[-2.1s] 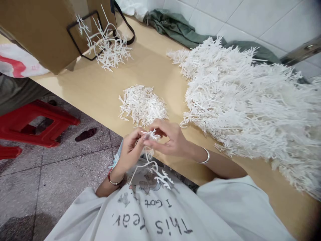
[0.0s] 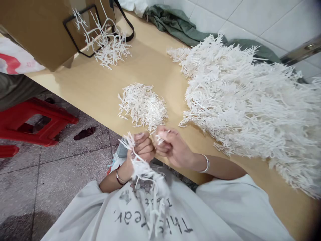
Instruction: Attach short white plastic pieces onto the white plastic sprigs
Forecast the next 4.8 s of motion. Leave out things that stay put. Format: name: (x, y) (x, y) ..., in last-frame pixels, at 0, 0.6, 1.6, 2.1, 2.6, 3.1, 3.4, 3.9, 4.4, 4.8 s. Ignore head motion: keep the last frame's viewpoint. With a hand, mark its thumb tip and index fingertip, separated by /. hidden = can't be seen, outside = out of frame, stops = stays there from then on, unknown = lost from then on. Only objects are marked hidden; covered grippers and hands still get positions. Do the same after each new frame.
white branched plastic sprig: (144, 171) (148, 150) (147, 152) (141, 167) (144, 172) (139, 164) (137, 160) (138, 175) (140, 152) (144, 153)
short white plastic piece: (161, 138) (160, 108) hidden hidden hidden hidden hidden hidden hidden hidden
short white plastic piece: hidden hidden hidden (157, 139) (171, 128) hidden hidden hidden hidden hidden
left hand: (144, 133)/(136, 146) (140, 124)/(140, 135) (149, 134)/(147, 135) (152, 137)/(147, 147) (147, 144)/(143, 156) (125, 120)/(127, 141) (111, 121)/(121, 143) (99, 159)/(127, 159) (130, 148)/(128, 148) (142, 147)/(144, 145)
right hand: (157, 132)/(166, 143) (160, 107)/(155, 106) (146, 131)/(153, 139) (155, 137)/(157, 152) (172, 119)/(180, 135) (159, 109)/(157, 95) (145, 140)/(146, 141) (140, 165)/(140, 161) (143, 147)/(144, 142) (144, 146)/(145, 134)

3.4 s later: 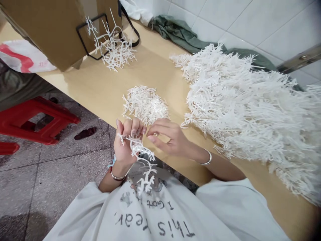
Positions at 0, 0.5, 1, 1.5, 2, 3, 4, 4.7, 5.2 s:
white branched plastic sprig: (141, 155) (143, 169) (145, 148) (148, 150) (150, 157) (148, 163) (141, 152) (132, 156) (137, 154)
short white plastic piece: hidden hidden hidden hidden hidden hidden hidden (165, 132) (160, 109)
left hand: (119, 117)/(126, 139) (109, 150)/(132, 154) (136, 143)/(133, 144) (146, 144)/(148, 142) (144, 142)/(143, 149) (147, 133)/(143, 142) (146, 131)/(144, 139) (143, 128)/(139, 136) (138, 130)/(138, 138)
right hand: (150, 137)/(150, 139) (144, 160)/(145, 157) (148, 144)/(149, 139) (149, 143)/(151, 131) (149, 137)/(149, 142) (159, 132)/(169, 144) (155, 123)/(155, 121) (158, 124)/(168, 135) (159, 110)/(163, 115)

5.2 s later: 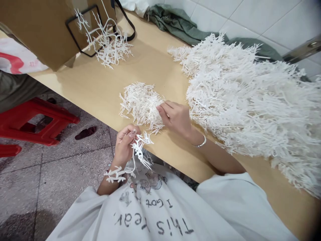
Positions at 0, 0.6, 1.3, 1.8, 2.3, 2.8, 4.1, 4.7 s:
white branched plastic sprig: (134, 155) (135, 158) (132, 160) (130, 162) (128, 163) (132, 161) (136, 165) (140, 160)
left hand: (134, 130)/(135, 138) (135, 131)/(138, 138) (152, 150)/(147, 147) (143, 138)/(143, 146) (148, 131)/(137, 143) (147, 134)/(137, 146) (153, 146)/(146, 152) unknown
right hand: (156, 108)/(161, 114) (145, 137)/(151, 145) (145, 135)/(150, 139) (148, 146)/(149, 149) (152, 133)/(162, 142) (155, 128)/(168, 139) (157, 142)/(172, 152) (160, 128)/(171, 142)

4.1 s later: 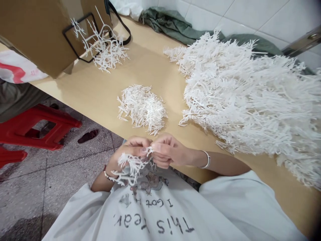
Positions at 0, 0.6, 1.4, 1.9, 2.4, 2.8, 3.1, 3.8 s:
white branched plastic sprig: (132, 167) (137, 163) (143, 155) (138, 167) (139, 161) (137, 158) (135, 155) (144, 161)
short white plastic piece: hidden hidden hidden hidden (153, 136) (155, 117) (155, 99) hidden
right hand: (153, 144)/(169, 153) (155, 130)/(168, 144) (147, 125)/(156, 136) (147, 134)/(160, 148) (153, 129)/(167, 143) (154, 117)/(162, 129) (162, 105)/(156, 100) (139, 152)/(141, 132)

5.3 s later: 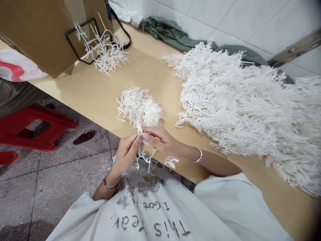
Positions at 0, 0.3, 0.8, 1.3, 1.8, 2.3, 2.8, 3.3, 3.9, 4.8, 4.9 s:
white branched plastic sprig: (148, 153) (147, 155) (149, 170) (144, 146) (146, 151) (149, 171) (130, 167) (143, 145) (146, 146) (149, 161) (150, 166)
short white plastic piece: hidden hidden (155, 139) (151, 108) hidden hidden hidden hidden hidden hidden hidden
short white plastic piece: hidden hidden hidden hidden hidden (146, 140) (144, 133) (151, 110) hidden hidden hidden
left hand: (141, 137)/(141, 150) (141, 140)/(135, 153) (133, 143)/(130, 155) (133, 134)/(131, 142) (140, 132)/(141, 142) (141, 140)/(135, 153) (112, 138)/(118, 151) (137, 122)/(137, 132) (139, 127)/(140, 137) (140, 137)/(139, 151) (141, 139)/(138, 155)
right hand: (144, 136)/(145, 145) (146, 138)/(158, 144) (156, 137)/(167, 143) (152, 116)/(148, 114) (145, 134)/(143, 133) (148, 138)/(159, 147) (148, 132)/(159, 142) (149, 113)/(153, 115) (142, 129)/(146, 137) (146, 135)/(154, 147) (147, 137)/(156, 149)

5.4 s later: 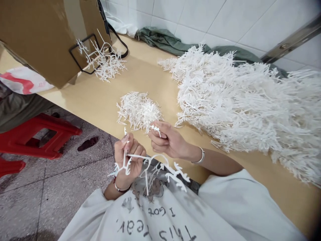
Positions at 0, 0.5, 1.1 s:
white branched plastic sprig: (146, 163) (145, 144) (145, 142)
short white plastic piece: (155, 129) (148, 115) hidden
left hand: (127, 135)/(126, 152) (127, 122)/(131, 137) (133, 124)/(135, 134)
right hand: (155, 120)/(166, 137) (146, 119)/(155, 125) (153, 126)/(149, 130)

